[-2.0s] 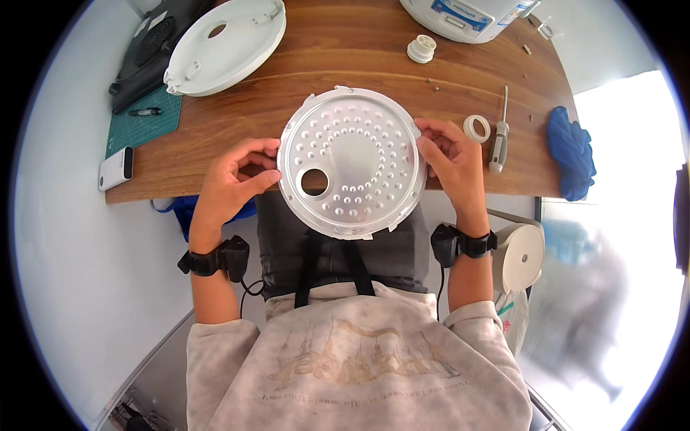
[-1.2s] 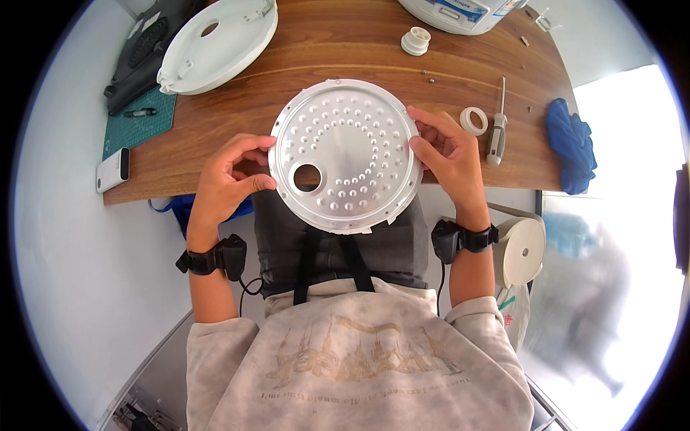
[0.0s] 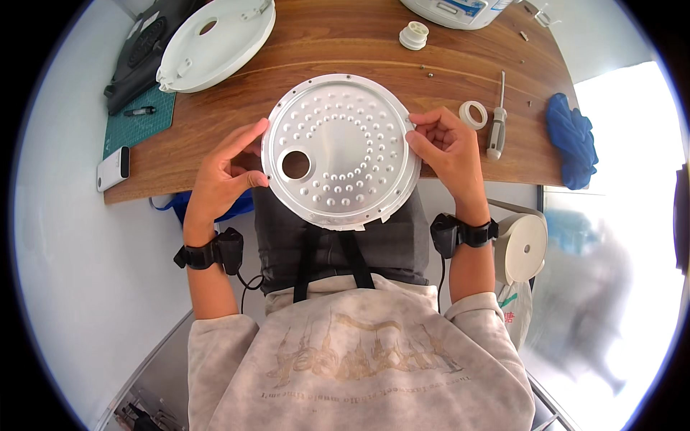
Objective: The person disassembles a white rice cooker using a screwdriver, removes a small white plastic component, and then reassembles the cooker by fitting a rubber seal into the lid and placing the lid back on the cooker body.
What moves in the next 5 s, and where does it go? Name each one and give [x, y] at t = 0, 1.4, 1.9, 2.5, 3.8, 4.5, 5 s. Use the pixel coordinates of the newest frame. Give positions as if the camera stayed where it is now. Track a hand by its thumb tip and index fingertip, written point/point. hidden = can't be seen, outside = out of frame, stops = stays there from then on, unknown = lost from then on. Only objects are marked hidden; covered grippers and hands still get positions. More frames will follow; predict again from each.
left hand: [273, 185]/[265, 120] [276, 190]/[277, 138] [274, 192]/[276, 140] [274, 182]/[278, 151] [283, 159]/[277, 143] [287, 151]/[280, 121] [288, 138]/[287, 121]
right hand: [407, 135]/[409, 122] [403, 144]/[407, 130] [402, 147]/[406, 134] [401, 151]/[401, 138] [412, 131]/[417, 106] [409, 147]/[401, 124] [409, 145]/[404, 127]

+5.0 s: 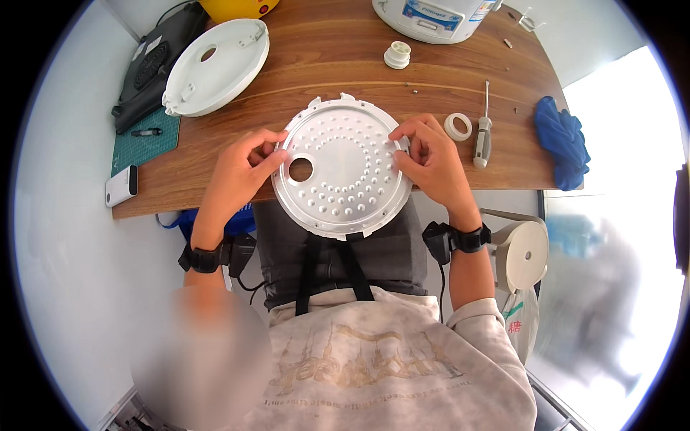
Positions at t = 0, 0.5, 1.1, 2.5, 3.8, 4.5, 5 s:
small metal screw: [408, 84] [408, 84] [412, 85] [398, 92] [312, 106] hidden hidden
left hand: [285, 157]/[284, 142] [312, 123]/[316, 99] [314, 126]/[318, 100] [311, 124]/[316, 99] [310, 125]/[299, 90] stops
right hand: [398, 159]/[392, 142] [398, 147]/[401, 131] [421, 93]/[421, 87] [401, 97]/[401, 89] [314, 101]/[304, 96] [319, 102]/[306, 101] [320, 100]/[306, 98]

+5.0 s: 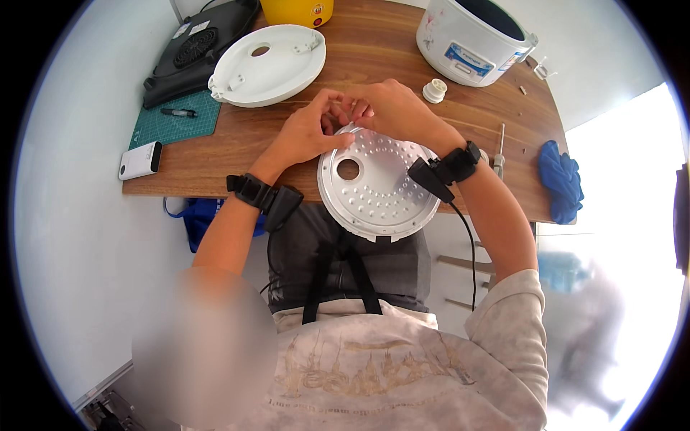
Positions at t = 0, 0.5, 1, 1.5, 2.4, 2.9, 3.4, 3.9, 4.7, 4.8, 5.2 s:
left hand: [349, 140]/[345, 103] [351, 142]/[345, 110] [351, 141]/[347, 117] [351, 141]/[346, 121] [350, 141]/[344, 122] [352, 140]/[347, 123] [351, 131]/[353, 116] [354, 126]/[358, 119] [355, 121]/[353, 117] stops
right hand: [364, 118]/[352, 114] [364, 124]/[353, 116] [366, 124]/[361, 116] [362, 119]/[356, 114] [361, 121]/[357, 115] [364, 123]/[357, 115] [370, 121]/[363, 109] [481, 153]/[480, 141] [498, 179]/[506, 167] [495, 182]/[505, 168] [491, 187]/[503, 168]

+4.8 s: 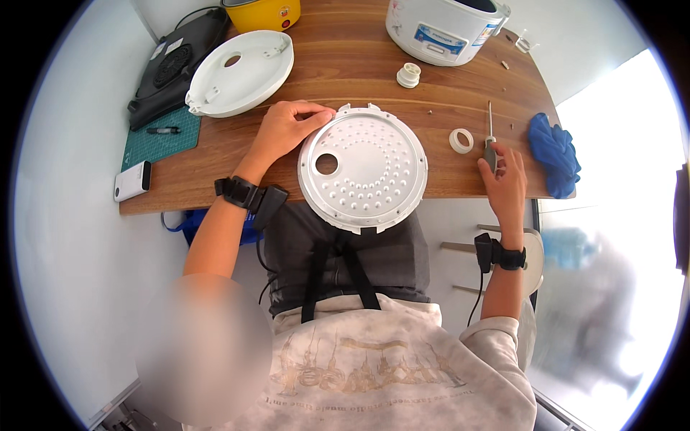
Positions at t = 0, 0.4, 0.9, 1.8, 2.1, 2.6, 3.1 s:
grey and white screwdriver: [491, 144] [489, 145] [488, 144] [420, 98] [383, 85] [372, 83] [371, 79]
right hand: [484, 161]/[493, 146] [480, 166]/[490, 146] [480, 165]/[490, 145] [447, 97]/[447, 76] [402, 73]/[410, 59] [389, 71]/[397, 58] [381, 57]/[392, 48]

